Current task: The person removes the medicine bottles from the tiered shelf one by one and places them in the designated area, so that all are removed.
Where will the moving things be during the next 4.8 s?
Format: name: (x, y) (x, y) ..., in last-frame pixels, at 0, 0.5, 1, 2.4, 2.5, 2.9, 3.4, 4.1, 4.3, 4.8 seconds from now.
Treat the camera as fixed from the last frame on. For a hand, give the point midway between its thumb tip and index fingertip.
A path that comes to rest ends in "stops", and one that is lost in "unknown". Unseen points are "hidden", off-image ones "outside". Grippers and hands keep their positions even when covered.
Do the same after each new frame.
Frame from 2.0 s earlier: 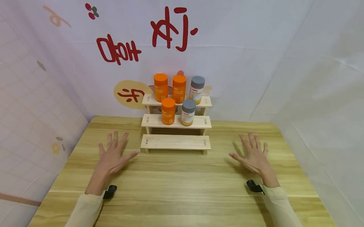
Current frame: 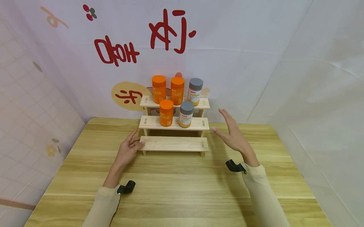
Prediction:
white medicine bottle with gray cap: (195, 91) (195, 91) (195, 91) (195, 92) (195, 92) (195, 93) (200, 92) (209, 94) (212, 95) (218, 99)
right hand: (216, 119) (213, 110) (210, 102) (194, 91) (194, 91) (194, 91) (199, 90) (208, 93) (211, 94) (217, 97)

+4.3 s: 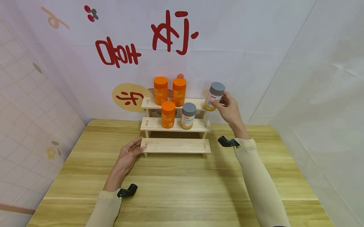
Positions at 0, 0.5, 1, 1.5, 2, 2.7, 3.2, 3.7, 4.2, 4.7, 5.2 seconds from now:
white medicine bottle with gray cap: (214, 96) (220, 100) (225, 105) (225, 111) (226, 117) (225, 123) (225, 126) stops
right hand: (213, 95) (219, 98) (224, 103) (225, 110) (226, 116) (226, 122) (226, 124) (226, 126) (227, 125) (233, 119) (234, 116)

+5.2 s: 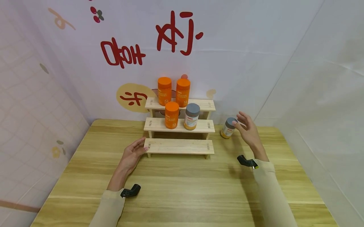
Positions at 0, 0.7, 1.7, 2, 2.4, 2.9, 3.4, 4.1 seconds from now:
right hand: (238, 117) (231, 111) (214, 100) (207, 96) (201, 93) (194, 90) (187, 87) (182, 88)

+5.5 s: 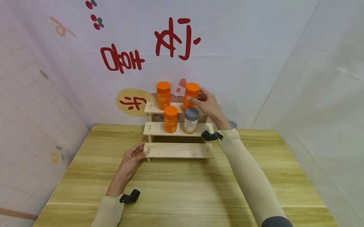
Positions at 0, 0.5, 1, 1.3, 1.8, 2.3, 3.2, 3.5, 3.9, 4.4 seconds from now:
orange medicine bottle: (191, 97) (197, 97) (203, 99) (207, 99) (215, 101) (223, 104) (238, 110) (242, 113) (248, 117) (250, 122)
right hand: (190, 93) (196, 94) (202, 95) (206, 96) (215, 96) (224, 99) (240, 106) (244, 110) (250, 113) (253, 118)

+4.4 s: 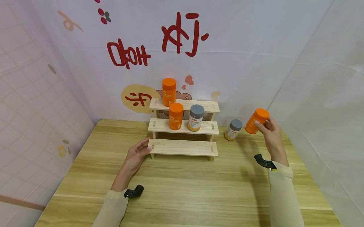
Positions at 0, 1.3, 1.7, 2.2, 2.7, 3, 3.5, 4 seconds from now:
orange medicine bottle: (257, 121) (248, 133) stops
right hand: (259, 118) (250, 130) (250, 129) (250, 130) (253, 129) (257, 126) unknown

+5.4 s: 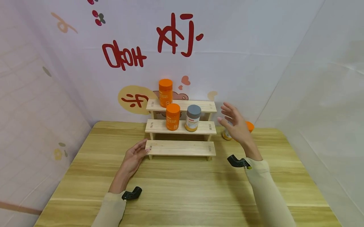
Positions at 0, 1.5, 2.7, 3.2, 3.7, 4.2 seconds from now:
right hand: (222, 111) (192, 95) (172, 88) (164, 91) stops

